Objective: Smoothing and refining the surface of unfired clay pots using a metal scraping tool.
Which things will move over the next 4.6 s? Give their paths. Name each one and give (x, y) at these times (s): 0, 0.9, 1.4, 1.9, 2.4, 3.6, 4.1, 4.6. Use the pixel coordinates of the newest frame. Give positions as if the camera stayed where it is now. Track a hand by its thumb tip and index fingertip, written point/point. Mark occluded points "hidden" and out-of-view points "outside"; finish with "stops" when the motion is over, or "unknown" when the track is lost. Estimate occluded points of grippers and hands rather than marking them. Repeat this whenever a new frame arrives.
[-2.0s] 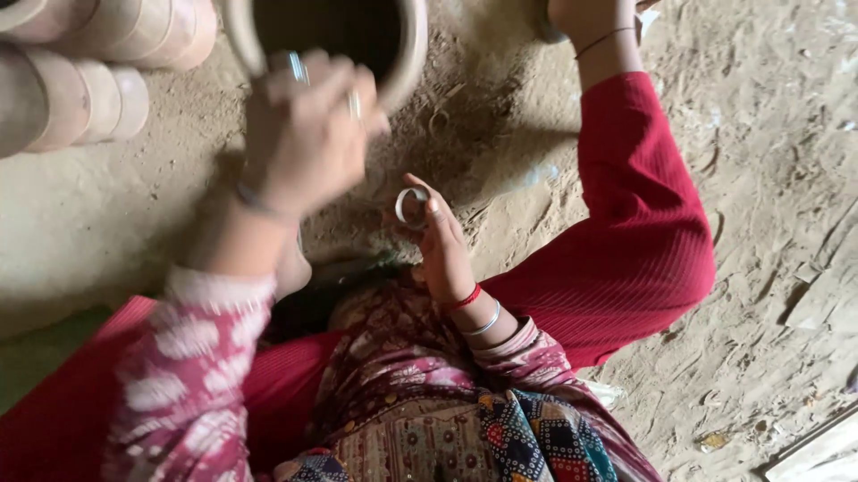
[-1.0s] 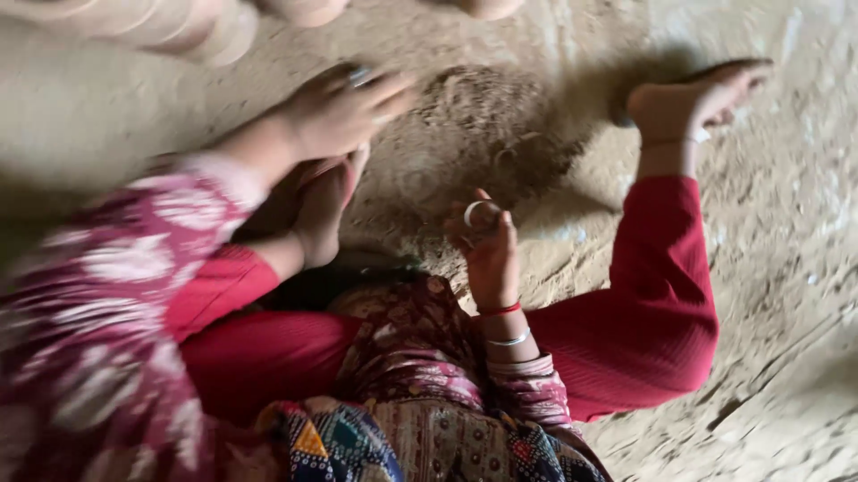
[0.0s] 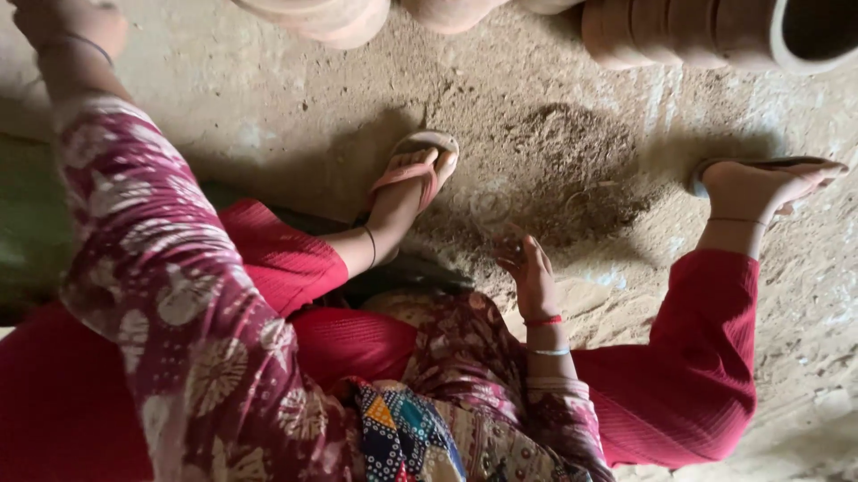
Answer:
round clay pot: hidden (255, 108) (544, 184) (519, 191) (512, 193) (497, 187) (508, 186) (507, 181)
metal ring scraper: (513, 248) (521, 239) (555, 235) hidden hidden hidden hidden hidden
left hand: (98, 10)/outside (402, 164)/(420, 141) (544, 229)/(544, 215) (519, 216)/(534, 200) (507, 235)/(512, 235) (482, 181)/(463, 169) (507, 233)/(517, 212) (484, 218)/(474, 202)
right hand: (533, 238)/(514, 223) (541, 233)/(523, 215) (582, 238)/(567, 213) (564, 235)/(555, 219) (529, 169)/(525, 157) (473, 180)/(470, 170) (566, 193)/(570, 174) (461, 181)/(464, 173)

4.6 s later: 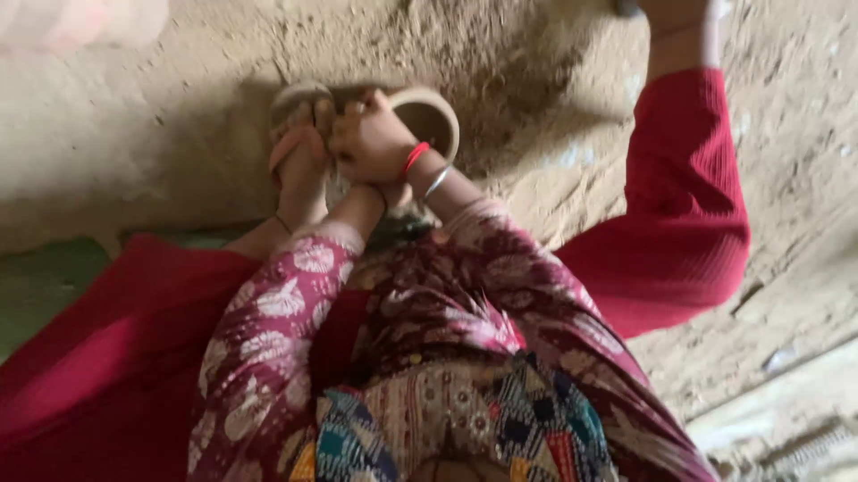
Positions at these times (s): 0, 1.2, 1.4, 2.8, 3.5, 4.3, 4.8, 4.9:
round clay pot: (409, 133) (422, 136) (488, 196) (488, 230) (467, 216) (456, 215) (438, 223) (445, 212)
metal ring scraper: hidden hidden hidden (513, 169) (498, 261) (501, 269) (483, 277) (492, 265)
left hand: (411, 178)/(398, 164) (444, 172)/(441, 165) (482, 236)/(479, 218) (492, 265)/(470, 278) (452, 220)/(442, 258) (401, 198)/(399, 197) (365, 182)/(389, 188) (375, 183)/(387, 197)
right hand: (343, 164)/(345, 153) (524, 162)/(499, 148) (520, 168)/(483, 138) (535, 171)/(499, 154) (468, 278)/(505, 216) (474, 278)/(507, 225) (453, 304)/(483, 238) (463, 272)/(491, 224)

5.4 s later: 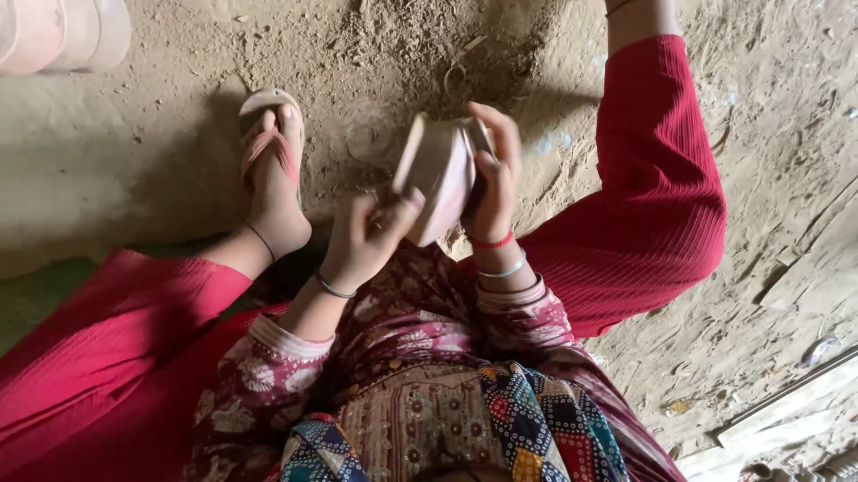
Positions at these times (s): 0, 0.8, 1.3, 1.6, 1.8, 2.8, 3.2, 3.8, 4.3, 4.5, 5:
round clay pot: (434, 178) (387, 169) (398, 173) (384, 182) (404, 192) (393, 124) (400, 116) (394, 128) (379, 123) (379, 126) (374, 130)
metal ring scraper: (480, 139) (422, 196) (423, 207) (423, 217) (483, 162) (457, 93) (426, 140) (419, 136) (413, 133) (406, 121) (411, 132)
left hand: (413, 203)/(407, 226) (367, 163)/(371, 191) (346, 164)/(350, 162) (327, 164)/(347, 165) (355, 168)/(360, 159) (376, 120)/(346, 105) (402, 146)/(345, 104) (407, 162)/(349, 112) (376, 132)/(321, 74) (376, 157)/(337, 92) (386, 155)/(331, 101)
right hand: (487, 155)/(473, 107) (396, 219)/(420, 155) (400, 226)/(419, 165) (400, 240)/(417, 178) (497, 161)/(484, 127) (473, 90)/(456, 70) (417, 146)/(445, 114) (377, 128)/(364, 85) (422, 129)/(428, 103) (394, 139)/(398, 104) (385, 98)/(364, 58)

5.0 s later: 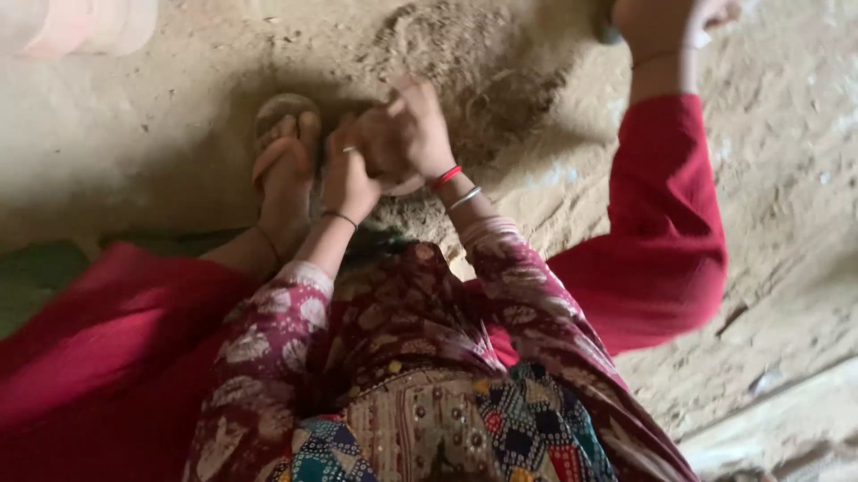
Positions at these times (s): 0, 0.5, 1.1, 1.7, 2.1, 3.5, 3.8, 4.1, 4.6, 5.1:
round clay pot: (390, 149) (399, 141) (386, 158) (388, 131) (393, 137) (428, 218) (430, 210) (432, 214) (418, 208) (458, 230)
metal ring scraper: (426, 155) (428, 165) (418, 157) (407, 149) hidden (471, 169) (432, 276) (442, 267) (416, 277) (439, 256)
left hand: (397, 174)/(349, 114) (399, 166)/(345, 132) (397, 180)/(350, 143) (377, 163)/(339, 114) (373, 155)/(349, 131) (393, 208)/(401, 217) (404, 231)/(382, 197) (389, 214)/(417, 212) (359, 191)/(378, 176) (465, 267)/(453, 265)
right hand: (405, 119)/(391, 79) (423, 176)/(443, 143) (378, 137)/(357, 107) (405, 143)/(421, 109) (344, 150)/(329, 121) (487, 160)/(471, 137) (408, 281)/(439, 240) (412, 274)/(443, 232) (395, 279)/(419, 247) (479, 163)/(457, 168)

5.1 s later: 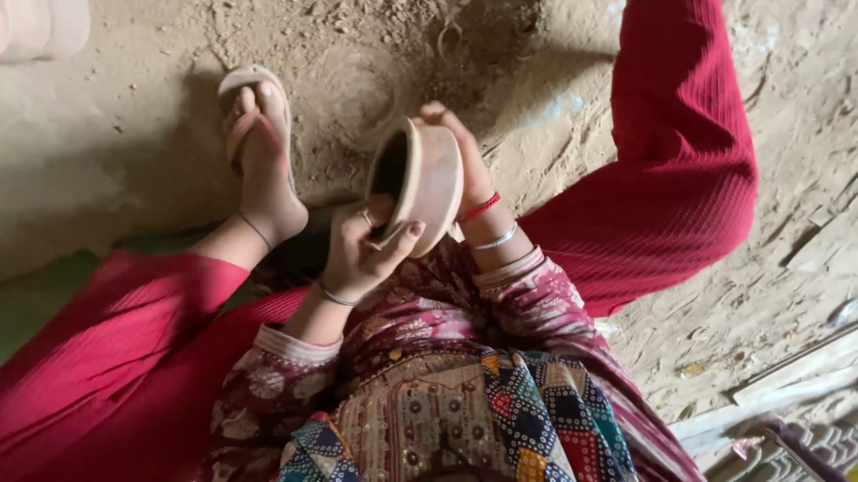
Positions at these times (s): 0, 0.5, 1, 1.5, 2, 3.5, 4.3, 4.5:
round clay pot: (417, 186) (340, 165) (369, 162) (385, 178) (386, 173) (398, 166) (350, 175) (346, 179)
metal ring scraper: (383, 217) (406, 190) (365, 236) (398, 168) (433, 95) hidden (430, 176) (420, 207)
left hand: (416, 225)/(409, 224) (271, 155)/(300, 132) (347, 178)/(356, 168) (369, 197)/(376, 228) (418, 215)/(412, 203) (354, 166)/(353, 143) (374, 190)/(371, 208) (360, 190)/(372, 211)
right hand: (435, 106)/(413, 118) (409, 182)/(401, 158) (346, 240)/(356, 191) (395, 156)/(408, 120) (452, 90)/(413, 62) (448, 117)/(422, 116) (434, 161)/(426, 156) (399, 223)/(399, 190)

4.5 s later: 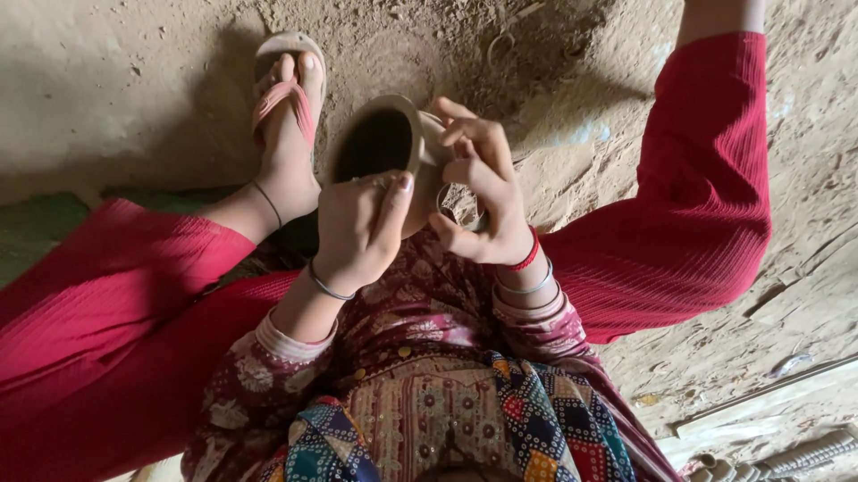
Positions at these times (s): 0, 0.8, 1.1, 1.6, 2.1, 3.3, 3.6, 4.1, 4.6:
round clay pot: (390, 163) (438, 179) (403, 165) (403, 176) (419, 187) (407, 162) (397, 163) (443, 198) (408, 160)
metal ring scraper: (461, 205) (455, 218) (453, 223) (477, 214) (500, 209) (469, 222) (451, 213) (467, 214) (486, 215)
left hand: (405, 177)/(405, 200) (430, 197)/(426, 218) (416, 205)/(422, 213) (392, 177)/(390, 219) (401, 193)/(384, 233) (397, 190)/(427, 164) (415, 250)/(414, 197) (468, 248)/(419, 260) (437, 215)/(428, 194)
right hand: (436, 218)/(443, 185) (505, 129)/(479, 98) (424, 234)/(438, 203) (452, 229)/(463, 196) (473, 219)/(481, 197) (450, 223)/(466, 177) (418, 213)/(449, 182) (481, 139)/(463, 127) (471, 230)/(482, 187)

